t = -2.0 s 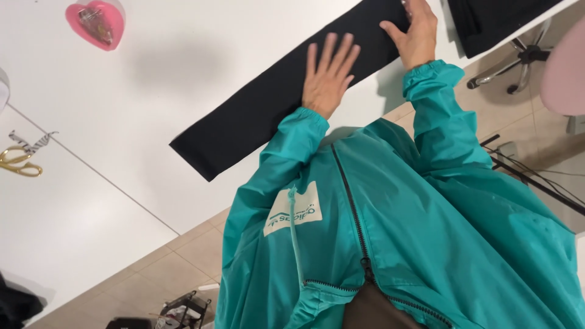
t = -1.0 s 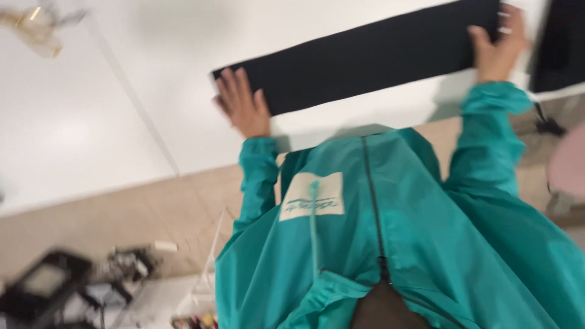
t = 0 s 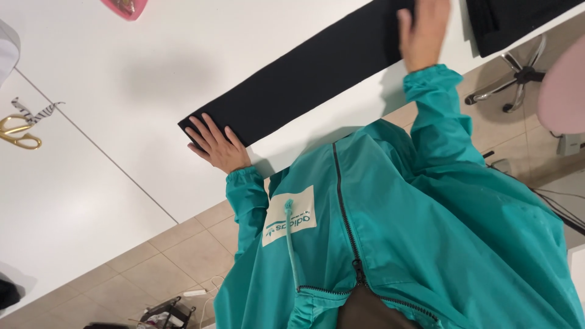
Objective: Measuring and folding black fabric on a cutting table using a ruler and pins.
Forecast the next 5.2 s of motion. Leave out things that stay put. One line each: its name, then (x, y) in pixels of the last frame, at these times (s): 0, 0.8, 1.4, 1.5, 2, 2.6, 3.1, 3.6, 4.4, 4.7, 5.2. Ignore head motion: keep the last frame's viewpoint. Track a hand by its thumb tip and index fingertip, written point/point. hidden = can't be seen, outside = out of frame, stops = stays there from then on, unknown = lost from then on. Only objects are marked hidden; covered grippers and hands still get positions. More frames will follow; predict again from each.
long black fabric strip: (302, 80) (302, 80) (302, 80) (302, 80) (302, 80) (302, 80) (311, 72) (373, 88) outside outside outside
left hand: (225, 127)/(203, 114) (226, 127)/(201, 117) (226, 129)/(203, 116) (225, 129)/(203, 117) (225, 129)/(197, 120) (227, 130)/(205, 117) (210, 132)/(178, 131) (259, 100)/(247, 89) outside outside outside
right hand: (401, 12)/outside (370, 24)/outside (371, 25)/outside (371, 26)/outside (367, 27)/outside (382, 23)/outside (394, 24)/(414, 3) (455, 81)/(460, 75) outside outside outside

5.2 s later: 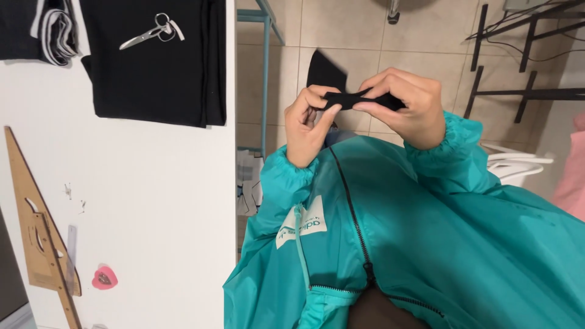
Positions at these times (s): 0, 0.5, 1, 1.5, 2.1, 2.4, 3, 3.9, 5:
long black fabric strip: (346, 96) (339, 109) (429, 118) (339, 68) (186, 186) (181, 222) (203, 215) (193, 209) outside
silver scissors: (149, 35) (149, 35) (149, 35) hidden hidden hidden hidden hidden (160, 29)
left hand: (337, 107)/(324, 108) (329, 112)/(320, 111) (318, 124)/(322, 115) (203, 202)/(202, 199) (172, 258)/(167, 255) (179, 249)/(190, 225) (188, 250)/(192, 243) (181, 239)/(173, 241) (170, 31)/(162, 16)
right hand: (356, 106)/(371, 96) (342, 109)/(346, 91) (468, 78)/(454, 65) unknown

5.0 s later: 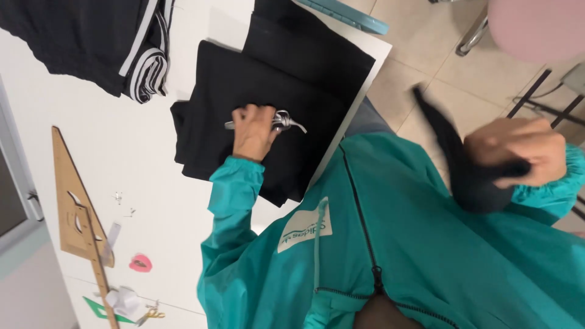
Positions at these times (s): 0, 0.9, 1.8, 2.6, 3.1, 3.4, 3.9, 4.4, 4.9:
long black fabric strip: (471, 169) (407, 145) (317, 162) (311, 80) (313, 74) (309, 76) (309, 79) (315, 76) (310, 81)
large black cut fabric panel: (274, 108) (273, 114) (249, 147) (271, 133) stops
silver scissors: (265, 122) (98, 35) stops
left hand: (276, 131)/(272, 115) (266, 100)/(261, 53) (232, 212)/(183, 185) (251, 46)/(242, 36) (263, 21)/(251, 16) (256, 29)/(245, 23) (253, 37)/(247, 34) (265, 39)/(256, 33) (260, 45)/(246, 43)
right hand: (502, 184)/(494, 157) (434, 156)/(440, 146) (325, 152)/(331, 129) (370, 80)/(369, 76) (365, 79)/(374, 73) (363, 82)/(371, 77) (364, 83)/(369, 73) (364, 82)/(375, 67) (360, 86)/(365, 69)

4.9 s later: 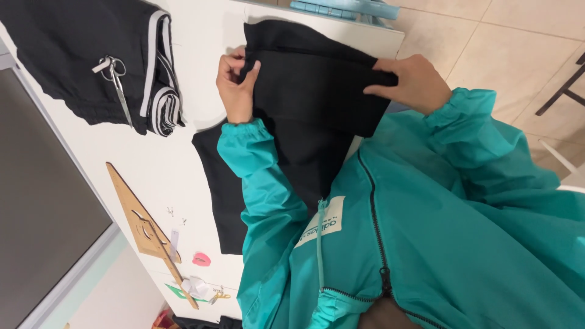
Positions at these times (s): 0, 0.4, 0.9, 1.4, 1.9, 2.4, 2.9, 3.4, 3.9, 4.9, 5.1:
long black fabric strip: (315, 91) (316, 88) (316, 89) (315, 90) (313, 88) (316, 87) (313, 86) (305, 86) (305, 75) stops
left hand: (258, 63)/(244, 66) (257, 64)/(242, 66) (256, 66)/(241, 69) (255, 67)/(240, 71) (254, 63)/(240, 66) (251, 66)/(238, 71) (251, 66)/(238, 70) (233, 42)/(224, 47) (243, 25)/(233, 29) (237, 29)/(227, 34) (237, 29)/(228, 33)
right hand: (371, 88)/(376, 67) (372, 86)/(377, 57) (376, 80)/(379, 55) (372, 83)/(379, 62) (375, 82)/(388, 64) (385, 80)/(391, 66) (384, 79)/(390, 66) (377, 96)/(381, 78) (373, 85)/(379, 71) (370, 84)/(379, 64) (369, 85)/(377, 65)

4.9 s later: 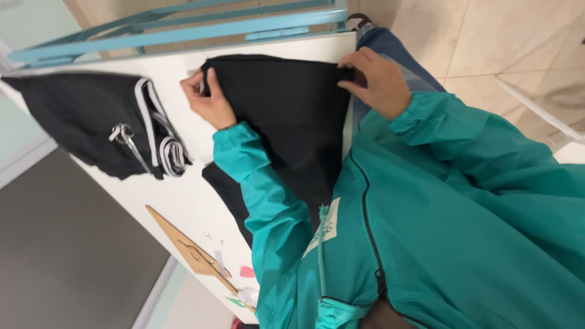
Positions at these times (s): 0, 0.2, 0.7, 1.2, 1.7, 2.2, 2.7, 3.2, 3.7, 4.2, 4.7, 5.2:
long black fabric strip: (279, 95) (278, 96) (276, 97) (277, 96) (276, 96) (274, 97) (275, 118) (272, 129) (263, 98) (266, 101) stops
left hand: (210, 70)/(204, 77) (211, 70)/(204, 76) (209, 72)/(201, 73) (207, 72)/(201, 71) (217, 74)/(205, 79) (207, 80)/(201, 75) (219, 96)/(213, 91) (222, 107)/(218, 105) (199, 79)/(195, 76) (197, 80)/(194, 80) (202, 77)/(199, 87) (205, 79)/(202, 91)
right hand: (342, 87)/(344, 67) (342, 87)/(343, 68) (342, 87)/(348, 67) (341, 87)/(347, 67) (340, 86)/(345, 66) (339, 87)/(343, 67) (258, 100)/(245, 74) (235, 112)/(230, 94) (322, 89)/(321, 76) (330, 89)/(338, 73) (332, 93)/(340, 79) (336, 91)/(346, 76)

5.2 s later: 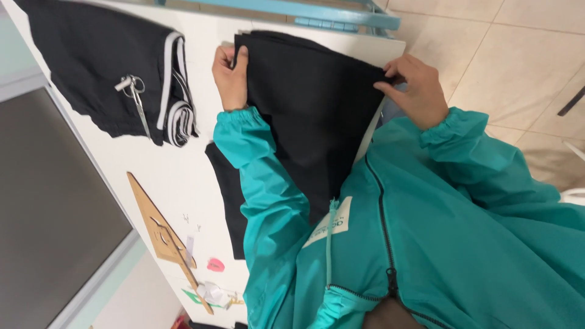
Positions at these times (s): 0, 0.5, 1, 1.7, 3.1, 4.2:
long black fabric strip: (307, 80) (297, 120) (315, 99) (319, 95) (319, 98) (321, 103)
left hand: (244, 47)/(237, 59) (229, 88)/(219, 96) (254, 73)/(249, 80) (256, 69)/(250, 76) (256, 70)/(250, 76) (257, 75)/(251, 83)
right hand: (377, 86)/(391, 74) (380, 135)/(390, 123) (383, 95)/(394, 85) (382, 95)/(388, 77) (383, 91)/(397, 67) (385, 94)/(398, 81)

